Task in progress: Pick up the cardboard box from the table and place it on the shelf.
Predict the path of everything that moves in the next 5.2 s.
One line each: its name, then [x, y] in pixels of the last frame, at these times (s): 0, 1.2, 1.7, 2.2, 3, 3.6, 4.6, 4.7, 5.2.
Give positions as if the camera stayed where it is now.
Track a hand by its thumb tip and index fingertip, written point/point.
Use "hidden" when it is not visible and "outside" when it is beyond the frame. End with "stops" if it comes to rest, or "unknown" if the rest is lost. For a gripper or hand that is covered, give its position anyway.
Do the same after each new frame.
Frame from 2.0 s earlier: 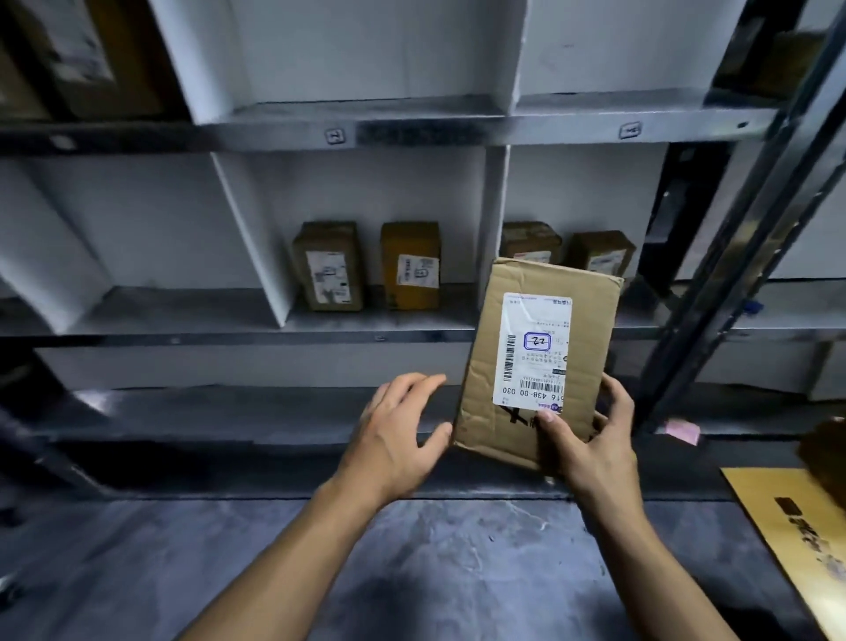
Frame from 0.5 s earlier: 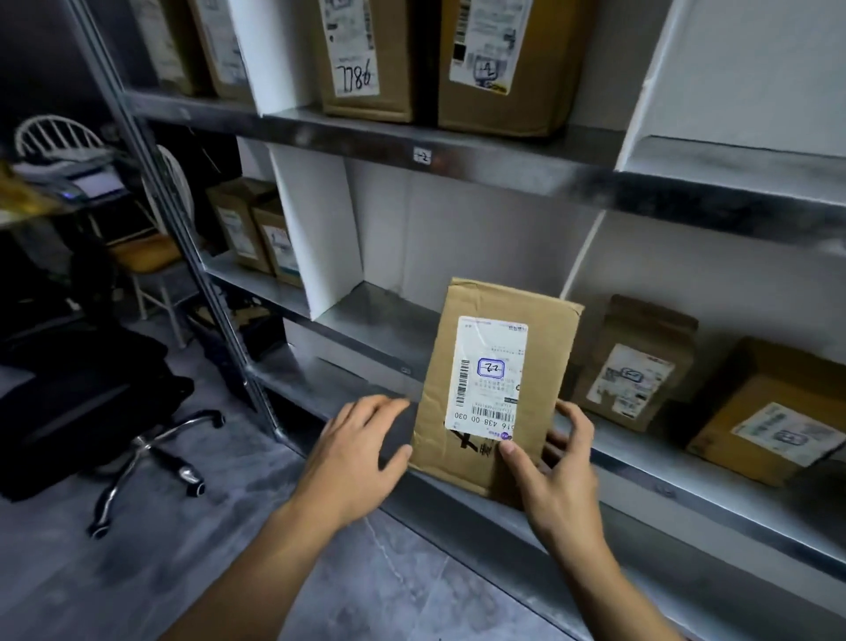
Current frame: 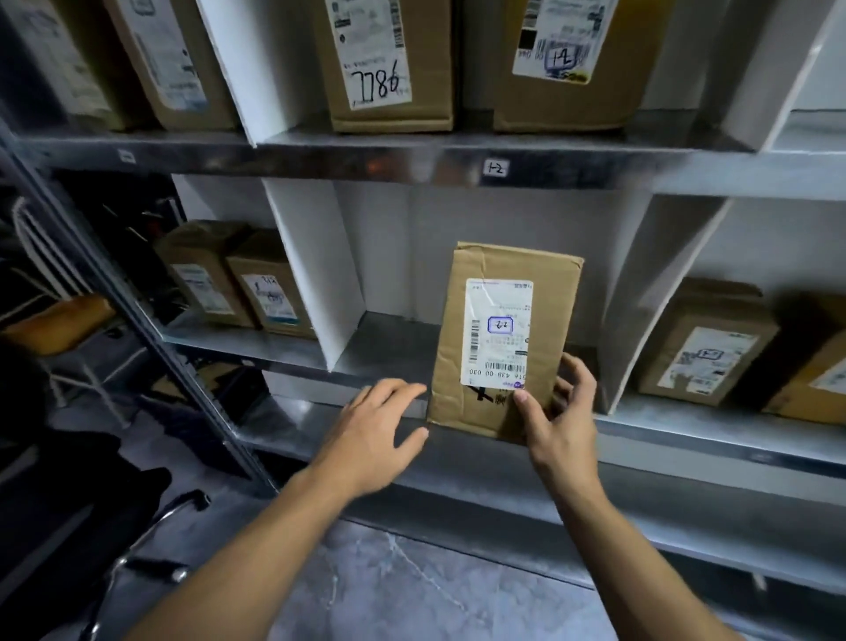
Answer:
tall brown cardboard box with white label: [505, 340] [400, 289] [399, 290] [401, 302] stops
left hand: [425, 427]/[423, 382] [344, 354]/[352, 325] [310, 366]/[323, 338] [305, 376]/[320, 345] outside/[752, 609] unknown
right hand: [517, 393]/[558, 355] [412, 337]/[441, 303] [403, 342]/[441, 317] [393, 384]/[415, 374] outside unknown

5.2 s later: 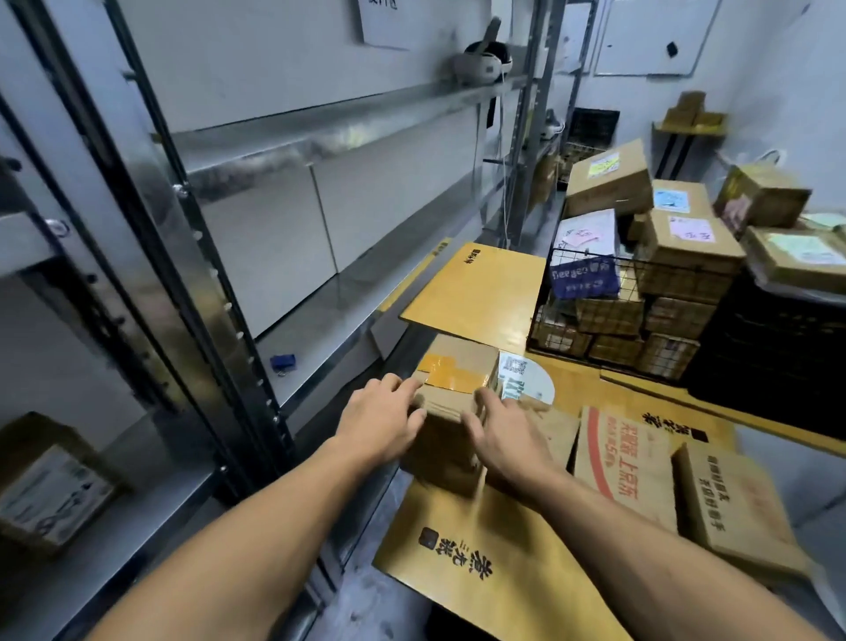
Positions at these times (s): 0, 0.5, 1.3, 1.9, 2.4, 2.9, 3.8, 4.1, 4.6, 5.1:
small cardboard box with yellow tape: [451, 390] [445, 387] [318, 487] [281, 613] outside outside hidden hidden hidden hidden
left hand: [425, 403]/[420, 374] [421, 406]/[414, 376] [253, 568]/[247, 511] outside outside outside unknown
right hand: [465, 406]/[477, 385] [452, 394]/[468, 378] [361, 538]/[354, 504] outside outside outside unknown

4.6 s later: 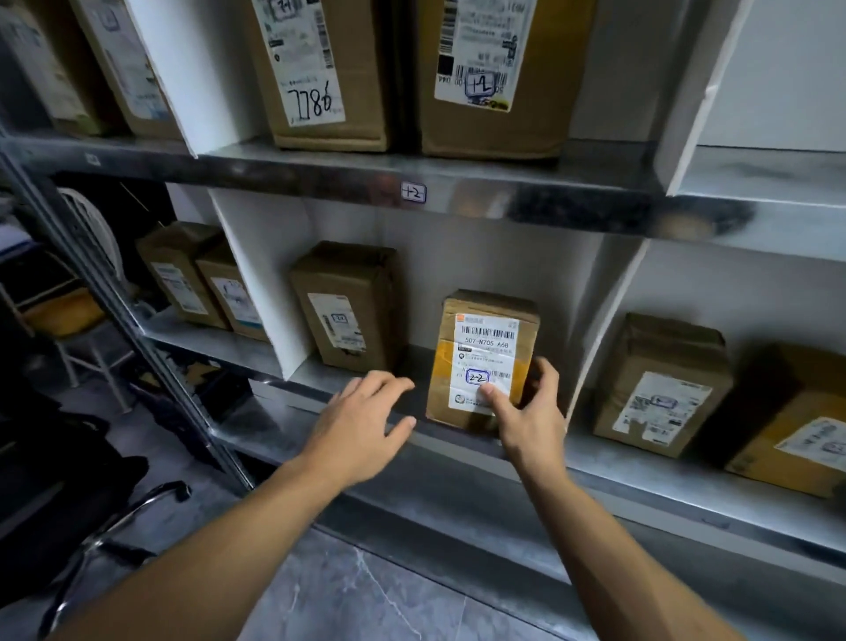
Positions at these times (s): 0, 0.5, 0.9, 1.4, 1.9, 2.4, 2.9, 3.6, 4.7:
small cardboard box with yellow tape: [482, 362] [482, 342] [478, 345] [478, 352] stops
left hand: [414, 411]/[412, 375] [423, 389]/[424, 357] [423, 385]/[424, 354] [405, 405]/[413, 371] [462, 508]/[481, 460] outside unknown
right hand: [486, 385]/[529, 356] [482, 367]/[519, 348] [474, 384]/[513, 357] [479, 413]/[501, 404] [541, 579]/[570, 581] outside unknown

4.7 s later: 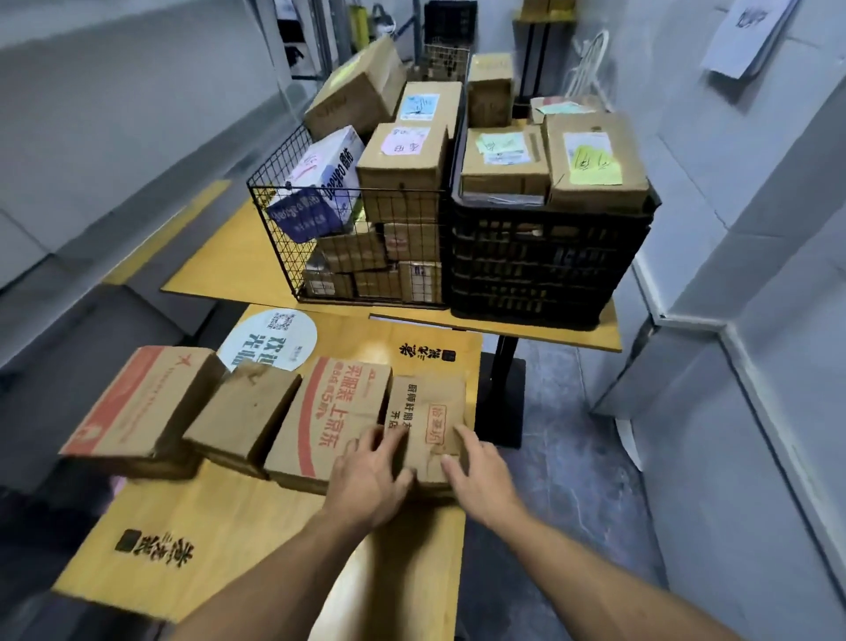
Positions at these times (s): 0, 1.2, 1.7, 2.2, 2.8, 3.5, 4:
cardboard box with black Chinese print: [426, 430] [426, 425] [438, 424] [412, 433] [300, 513] outside hidden
left hand: [414, 460]/[402, 417] [421, 459]/[382, 412] [394, 452]/[379, 420] [396, 472]/[357, 425] [292, 566]/[235, 530] unknown
right hand: [442, 453]/[454, 419] [471, 447]/[471, 412] [469, 436]/[475, 403] [465, 441]/[467, 400] [336, 536]/[336, 464] outside unknown

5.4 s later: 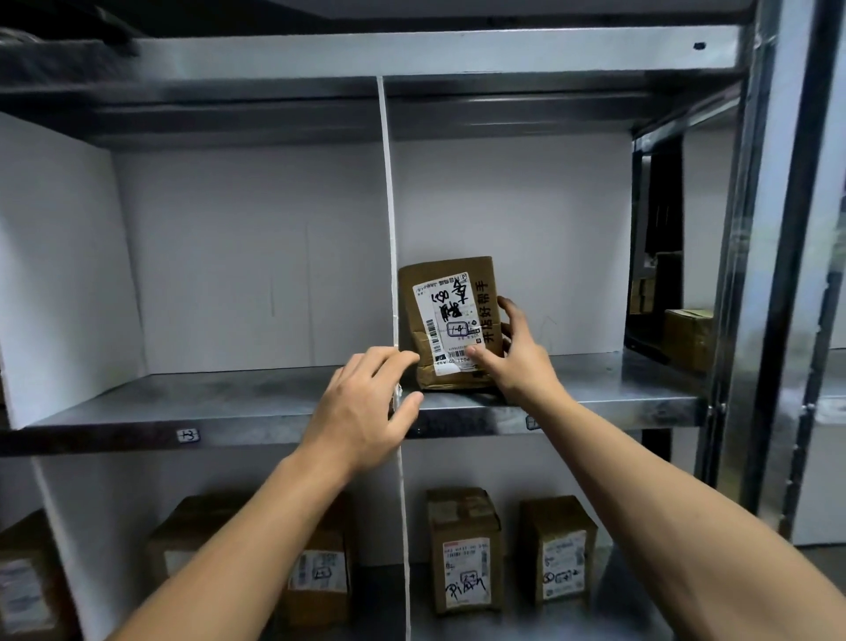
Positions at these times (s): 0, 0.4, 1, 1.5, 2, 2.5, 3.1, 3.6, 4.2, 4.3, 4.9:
left hand: [417, 392]/[414, 356] [407, 435]/[411, 392] outside outside unknown
right hand: [469, 347]/[497, 300] [504, 390]/[511, 367] outside unknown

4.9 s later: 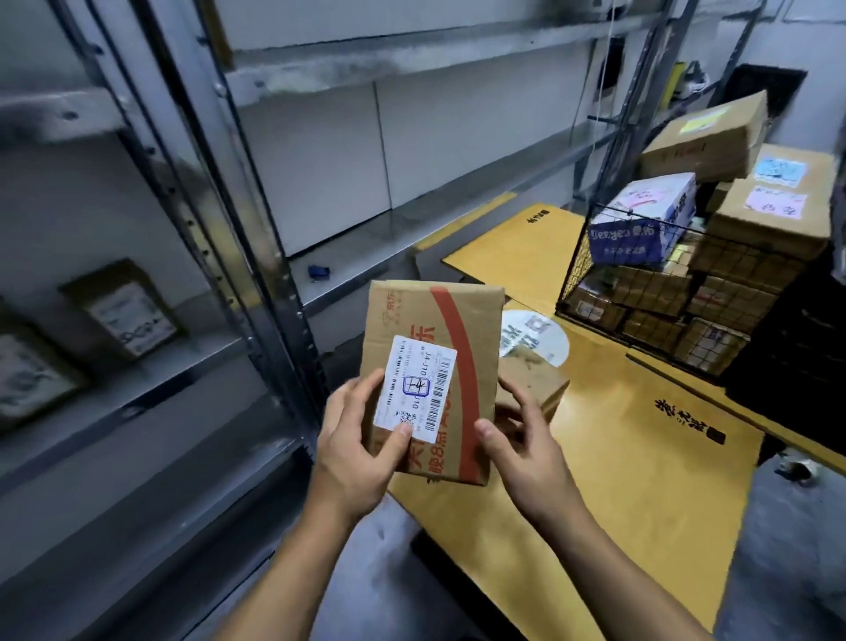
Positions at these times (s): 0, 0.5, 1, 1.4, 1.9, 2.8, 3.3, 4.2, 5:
flat cardboard box with curved red stripe: [431, 381] [183, 289] outside outside outside outside outside hidden hidden
small plain brown cardboard box: [533, 386] [533, 386] [533, 386] [533, 386] [533, 386] [533, 386] [533, 386] [535, 418] [533, 413]
left hand: [408, 425]/[382, 366] [113, 379]/[65, 308] outside outside outside outside [247, 353]/[248, 317] [482, 404]/[480, 380] [500, 439]/[500, 406]
right hand: [477, 423]/[491, 376] [203, 346]/[244, 277] outside outside outside [11, 124]/[21, 92] [339, 359]/[351, 340] [500, 433]/[527, 413] [531, 438]/[555, 406]

